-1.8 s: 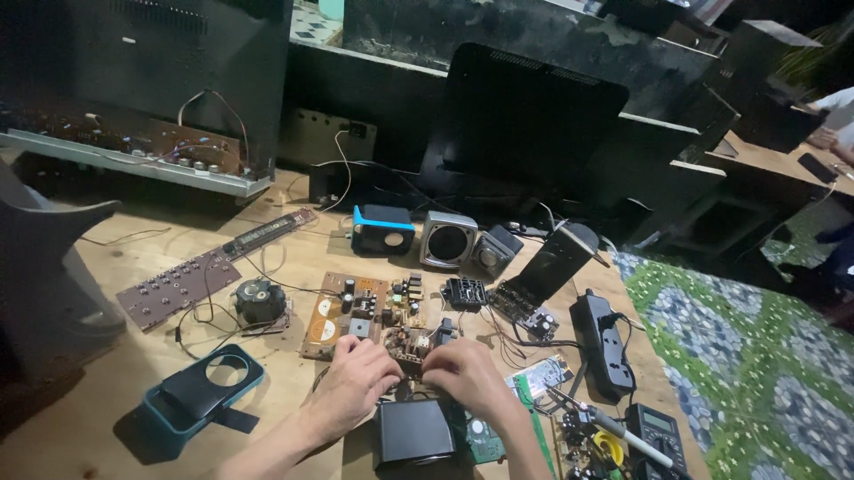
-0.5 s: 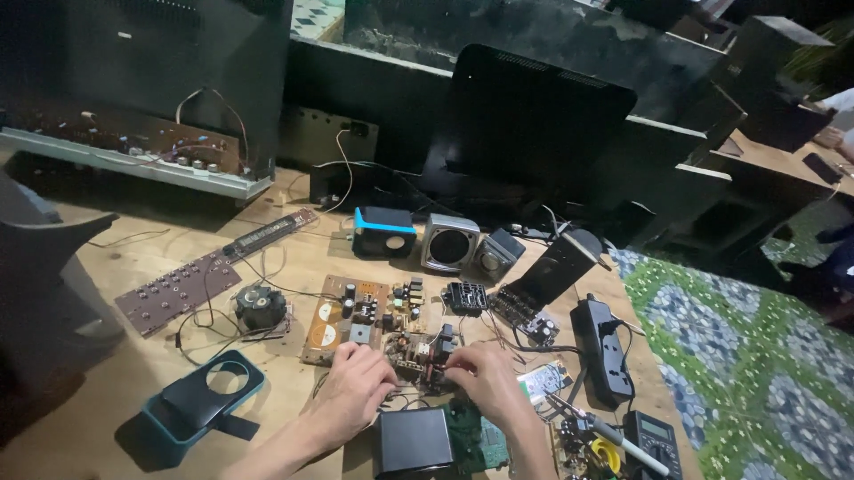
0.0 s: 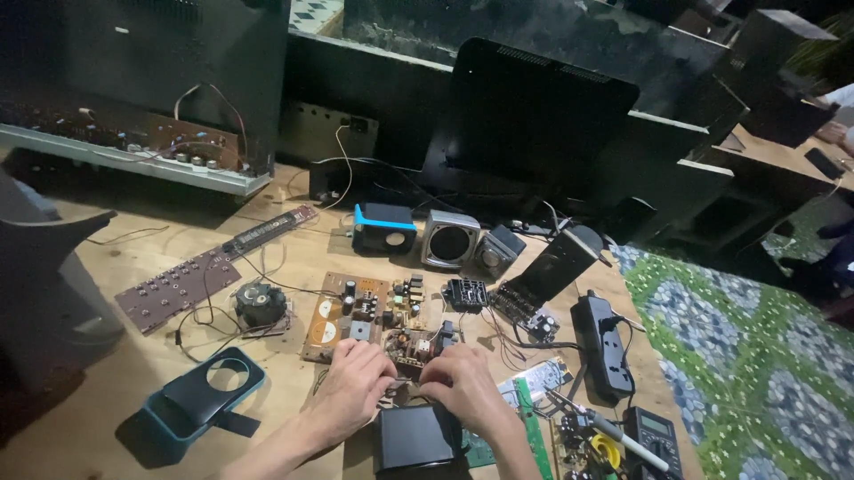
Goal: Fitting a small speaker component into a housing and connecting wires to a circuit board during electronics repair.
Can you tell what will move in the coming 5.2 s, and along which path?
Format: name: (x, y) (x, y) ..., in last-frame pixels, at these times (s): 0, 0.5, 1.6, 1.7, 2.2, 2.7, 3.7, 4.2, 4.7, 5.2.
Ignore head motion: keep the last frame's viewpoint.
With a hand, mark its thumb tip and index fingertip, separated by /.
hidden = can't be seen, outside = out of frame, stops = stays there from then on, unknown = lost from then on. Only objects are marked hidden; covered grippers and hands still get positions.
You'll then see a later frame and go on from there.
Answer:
right hand: (418, 391)/(427, 391) (419, 387)/(425, 388) (417, 390)/(417, 391) (425, 388)/(422, 385) (405, 390)/(412, 396) (420, 377)/(420, 385) (435, 374)/(434, 377) (428, 375)/(427, 376) (407, 389)/(412, 391) (426, 377)/(428, 377)

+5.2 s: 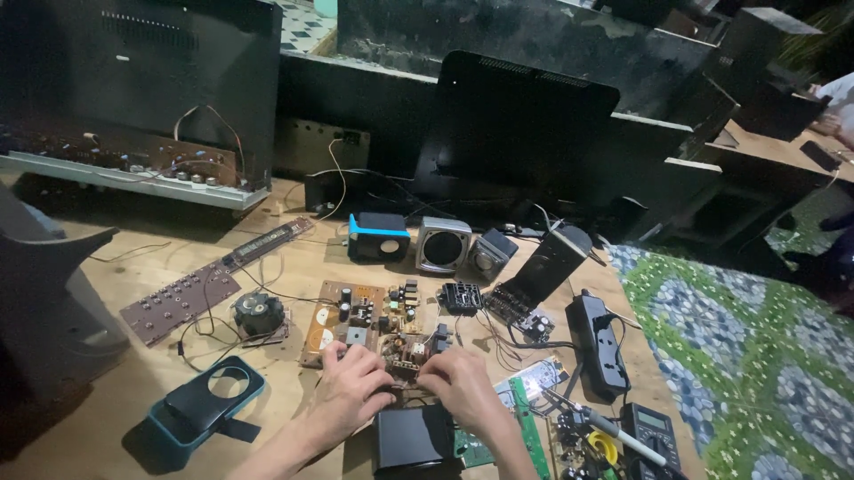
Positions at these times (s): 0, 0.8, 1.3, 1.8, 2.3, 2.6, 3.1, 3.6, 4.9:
thin wire: (404, 387) (405, 386) (406, 387) (405, 386) (405, 385) (408, 385) (414, 355) (405, 350) (424, 326)
left hand: (391, 397)/(390, 387) (391, 387)/(393, 384) (394, 388)/(396, 386) (394, 389)/(395, 386) (394, 387)/(394, 386) (392, 390)/(394, 384) (398, 367)/(396, 353) (394, 365)/(393, 365) (414, 360)/(416, 346)
right hand: (423, 381)/(425, 381) (419, 390)/(420, 390) (418, 391)/(420, 392) (417, 388)/(421, 391) (419, 389)/(422, 391) (425, 384)/(429, 388) (435, 362)/(432, 361) (415, 350)/(423, 354) (419, 310)/(424, 305)

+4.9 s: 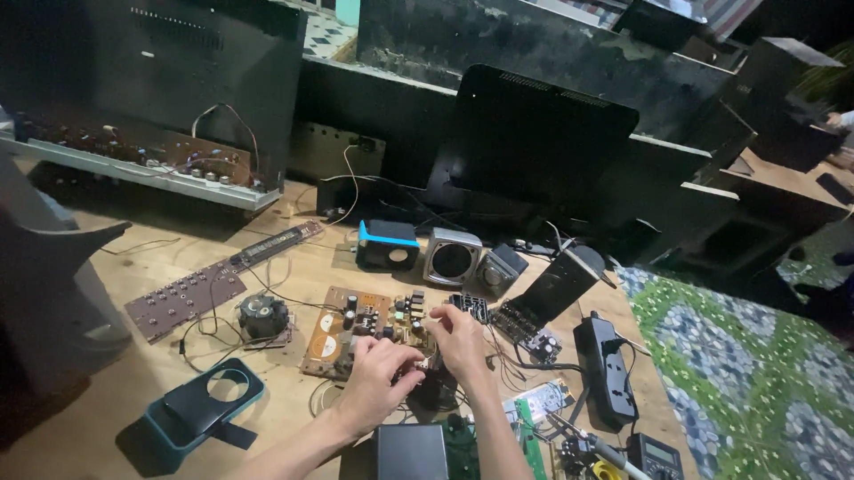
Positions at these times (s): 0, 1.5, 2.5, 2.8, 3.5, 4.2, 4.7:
thin wire: (432, 341) (433, 341) (443, 339) (444, 371) stops
right hand: (428, 325)/(432, 319) (431, 329)/(429, 320) (454, 321)/(454, 315) (457, 387)/(458, 389) stops

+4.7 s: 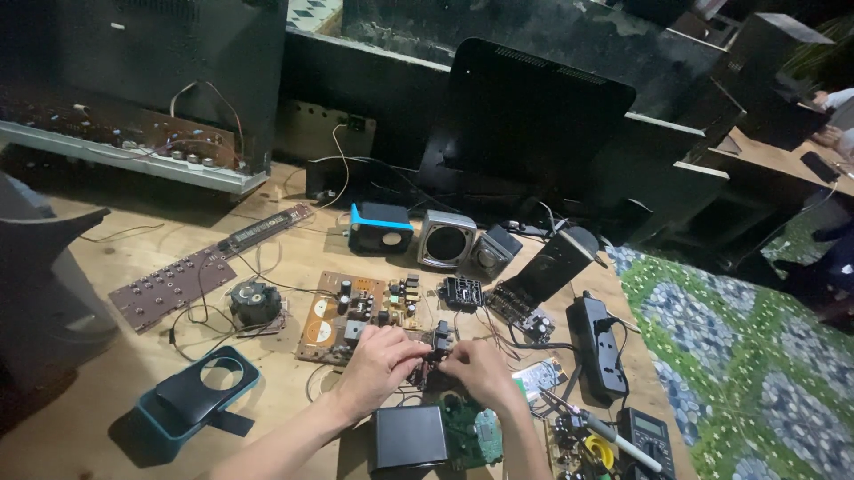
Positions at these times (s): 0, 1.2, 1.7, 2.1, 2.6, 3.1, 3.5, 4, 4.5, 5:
small brown circuit board with components: (426, 352) (427, 351) (424, 352) (422, 353) (422, 352) (406, 354) (406, 354) (407, 352) (405, 351) (401, 346)
thin wire: (438, 355) (447, 350) (430, 358) (422, 347) (421, 345) hidden hidden hidden hidden hidden
left hand: (418, 361)/(429, 353) (418, 360)/(428, 352) (417, 361)/(420, 350) (414, 361)/(420, 348) (413, 362)/(417, 353) (390, 330)/(388, 328) (397, 356)/(392, 357) (394, 355)/(389, 358) (382, 360)/(387, 361) (378, 357)/(382, 355)
right hand: (446, 369)/(453, 374) (465, 351)/(468, 358) (442, 370)/(445, 374) (428, 355)/(432, 354) (426, 351)/(433, 356) (424, 354)/(429, 357) (424, 354)/(424, 352) (423, 354)/(422, 349) (422, 352)/(422, 350) (397, 365)/(394, 358)

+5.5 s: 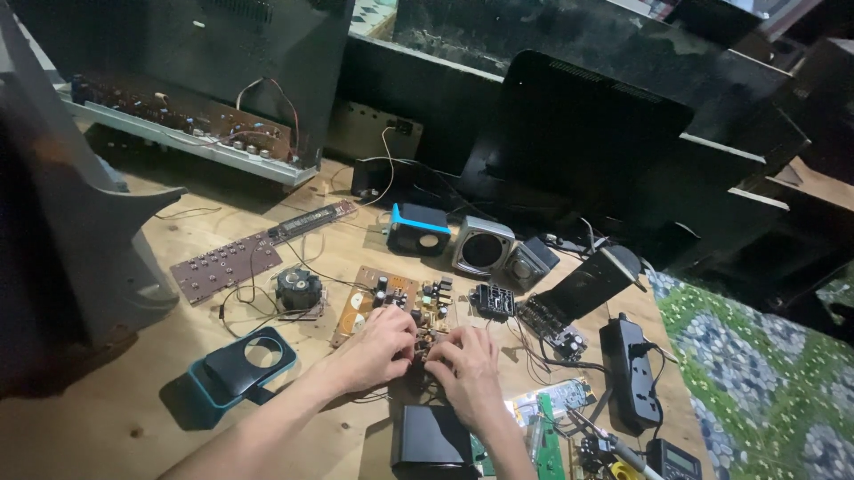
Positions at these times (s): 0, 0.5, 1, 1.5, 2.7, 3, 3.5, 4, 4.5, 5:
small brown circuit board with components: (427, 348) (426, 347) (426, 347) (427, 346) (444, 361) (446, 359) (442, 353) stops
left hand: (406, 362)/(403, 361) (406, 363)/(399, 363) (407, 364)/(404, 363) (406, 364)/(403, 365) (429, 343)/(428, 339) (429, 349)/(431, 343) (414, 378)/(414, 374) (414, 385)/(416, 379) stops
right hand: (428, 364)/(433, 365) (431, 365)/(434, 365) (431, 365)/(434, 365) (431, 365)/(433, 366) (483, 355)/(482, 356) (474, 367)/(478, 370) (450, 388)/(452, 393) (443, 394)/(444, 396) (446, 393)/(451, 400) (441, 397)/(442, 396)

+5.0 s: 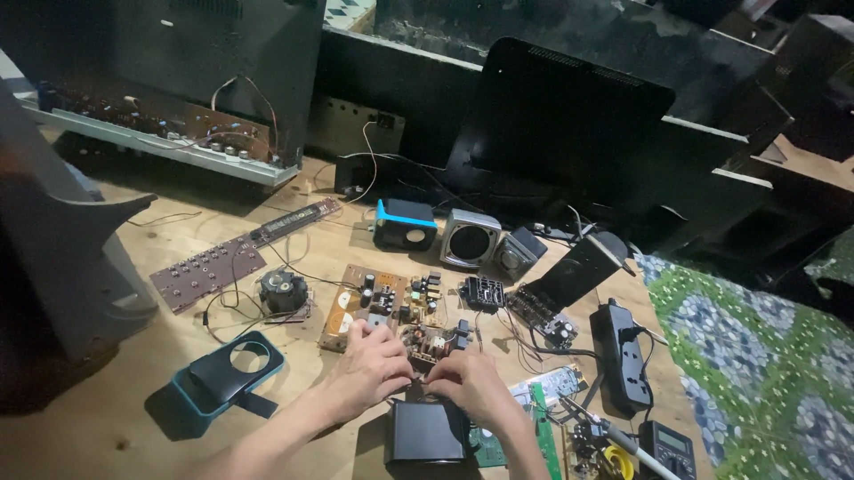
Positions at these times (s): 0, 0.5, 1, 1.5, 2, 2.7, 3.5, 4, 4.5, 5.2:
left hand: (408, 381)/(405, 378) (406, 379)/(407, 378) (407, 376)/(407, 375) (406, 377)/(406, 377) (410, 314)/(412, 302) (412, 330)/(409, 327) (404, 336)/(402, 336) stops

